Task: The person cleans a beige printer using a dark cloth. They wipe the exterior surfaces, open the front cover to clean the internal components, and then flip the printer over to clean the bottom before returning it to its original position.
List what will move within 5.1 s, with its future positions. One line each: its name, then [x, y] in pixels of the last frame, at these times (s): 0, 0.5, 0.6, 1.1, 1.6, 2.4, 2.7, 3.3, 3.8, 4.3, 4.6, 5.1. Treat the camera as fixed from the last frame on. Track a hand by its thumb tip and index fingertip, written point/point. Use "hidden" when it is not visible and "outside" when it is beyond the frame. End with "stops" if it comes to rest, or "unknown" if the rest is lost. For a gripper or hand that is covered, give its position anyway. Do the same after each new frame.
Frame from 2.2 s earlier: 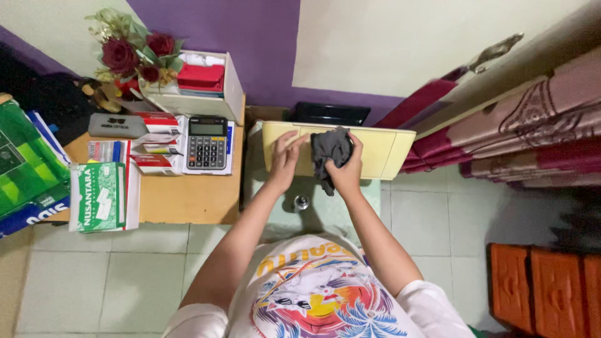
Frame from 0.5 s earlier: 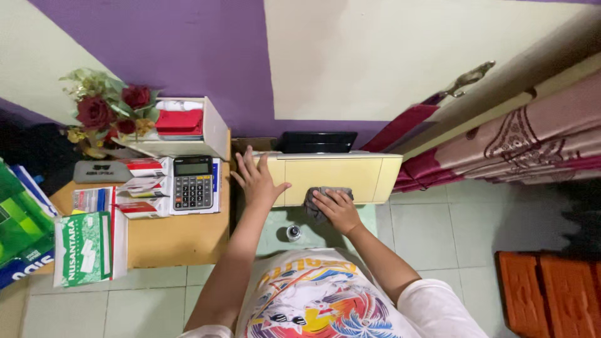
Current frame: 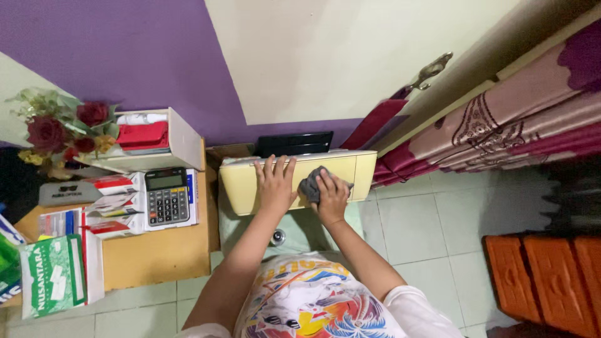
dark grey cloth: [317, 185] [338, 157] [310, 173] [348, 169] [377, 160] [373, 142] hidden hidden hidden [371, 146] [383, 177] [307, 174]
left hand: [295, 192]/[292, 158] [294, 193]/[302, 157] [294, 193]/[298, 155] [289, 187]/[302, 156] [342, 186]/[333, 151] [343, 187]/[331, 157] [347, 182]/[331, 157] [351, 178]/[336, 153] [355, 175]/[342, 146] [354, 171]/[342, 143] [355, 171]/[344, 142] [294, 183]/[287, 172]
right hand: [317, 201]/[319, 180] [333, 169]/[349, 146] [312, 185]/[316, 164] [341, 185]/[355, 162] [375, 158]/[387, 146] [372, 142]/[366, 141] [365, 139]/[359, 142] [370, 150]/[363, 146] [363, 154]/[359, 152] [365, 147]/[360, 148] [385, 170]/[382, 163] [312, 185]/[322, 152]

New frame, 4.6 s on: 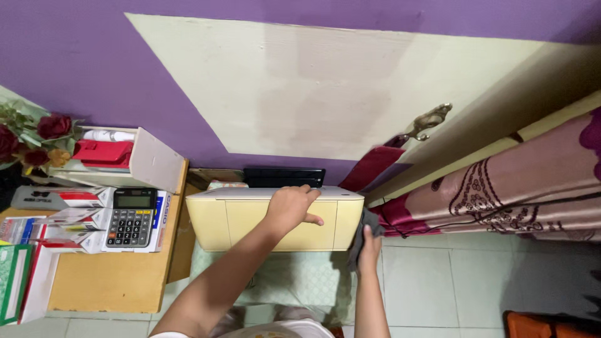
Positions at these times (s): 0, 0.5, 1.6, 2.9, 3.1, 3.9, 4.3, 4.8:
dark grey cloth: [364, 233] [268, 221] [182, 199] [188, 206] [191, 210] [164, 253] [237, 233] [268, 220]
beige printer: [276, 220] [276, 220] [276, 220] [276, 220] [276, 220] [257, 226] stops
left hand: [322, 226]/[316, 192] [250, 229]/[247, 216] [182, 200]/[187, 186] [209, 222]/[194, 202] [236, 224]/[220, 201] [167, 238]/[151, 223] [199, 222]/[215, 190] [239, 236]/[237, 214]
right hand: [367, 227]/[366, 216] [274, 233]/[289, 200] [234, 220]/[247, 196] [244, 223]/[253, 200] [291, 219]/[293, 200] [270, 250]/[279, 238] [287, 214]/[274, 210] [277, 222]/[276, 191]

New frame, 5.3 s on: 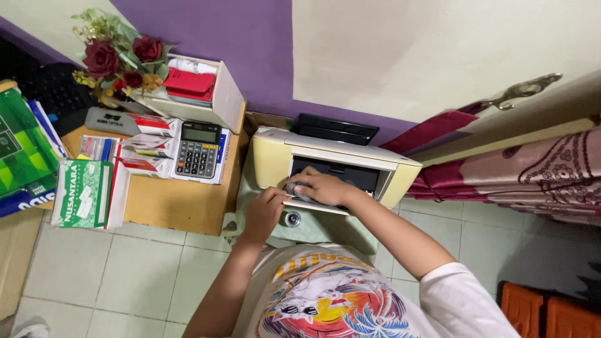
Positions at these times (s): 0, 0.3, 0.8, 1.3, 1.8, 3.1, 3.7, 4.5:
dark grey cloth: [299, 189] [307, 188] [364, 198] [300, 188] [333, 188] [348, 194] [297, 186] [295, 175]
left hand: [283, 203]/[288, 200] [284, 200]/[288, 197] [274, 184]/[275, 180] [283, 199]/[286, 197] [280, 204]/[285, 201] [284, 200]/[286, 199] [282, 199]/[287, 197] [285, 194]/[286, 190]
right hand: [298, 190]/[290, 183] [311, 195]/[306, 188] [362, 204]/[355, 196] [306, 190]/[295, 187] [332, 193]/[335, 195] [358, 198]/[351, 195] [302, 196]/[290, 187] [295, 183]/[294, 164]

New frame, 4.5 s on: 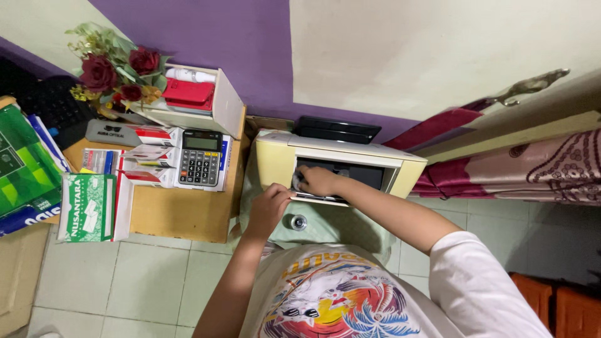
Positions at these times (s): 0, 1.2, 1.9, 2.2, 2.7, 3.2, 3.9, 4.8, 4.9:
dark grey cloth: [300, 178] [383, 157] [333, 159] [327, 163] [375, 168] [390, 174] [410, 216] [420, 189] [411, 184]
left hand: [292, 200]/[293, 196] [295, 165]/[287, 135] [294, 166]/[284, 136] [292, 166]/[283, 135] [292, 165]/[284, 134] [291, 162]/[285, 134] [334, 193]/[337, 174] [339, 206]/[336, 194] [321, 214]/[320, 190]
right hand: [301, 187]/[298, 167] [389, 169]/[368, 164] [311, 181]/[300, 175] [318, 178]/[297, 173] [365, 188]/[356, 186] [375, 183]/[375, 179] [410, 214]/[422, 204] [422, 190]/[439, 174] [414, 191]/[421, 168]

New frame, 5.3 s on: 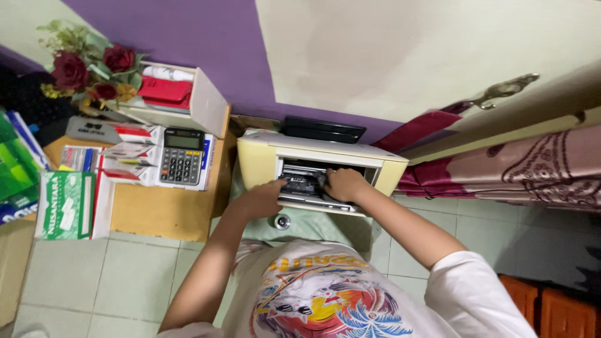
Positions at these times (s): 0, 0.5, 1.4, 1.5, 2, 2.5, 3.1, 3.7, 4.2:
dark grey cloth: [324, 182] [308, 179] [318, 183] [336, 185] [295, 175] [299, 174] [304, 165] hidden hidden
left hand: [281, 207]/[284, 181] [276, 204]/[282, 181] [277, 203]/[286, 186] [277, 202]/[285, 188] [280, 205]/[280, 186] [268, 211]/[279, 171] [276, 160]/[271, 134] stops
right hand: [325, 186]/[333, 177] [316, 184]/[315, 175] [327, 191]/[320, 178] [342, 191]/[337, 177] [305, 181]/[296, 167] [311, 171]/[316, 163] [300, 180]/[290, 171] [336, 178]/[338, 170] [337, 180]/[338, 169]

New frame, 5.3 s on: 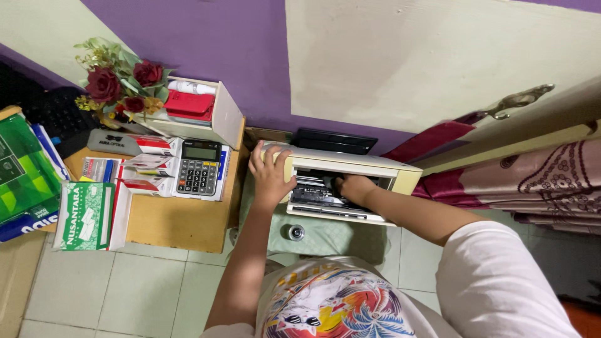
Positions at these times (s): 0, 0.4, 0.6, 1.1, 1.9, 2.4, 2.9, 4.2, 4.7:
dark grey cloth: [338, 184] hidden hidden hidden [350, 182] [355, 170] [349, 171] [415, 216] [417, 209]
left hand: [293, 177]/[289, 153] [293, 177]/[288, 153] [292, 178]/[289, 153] [292, 176]/[289, 152] [297, 168]/[293, 152] [303, 176]/[302, 161] [316, 168]/[315, 160] [325, 217]/[336, 214] [323, 204]/[334, 206]
right hand: [347, 189]/[344, 182] [354, 195]/[355, 192] [351, 201]/[353, 196] [336, 188]/[338, 179] [358, 185]/[355, 164] [362, 189]/[370, 153] [349, 184]/[362, 158] [411, 219]/[432, 223] [404, 214]/[428, 219]

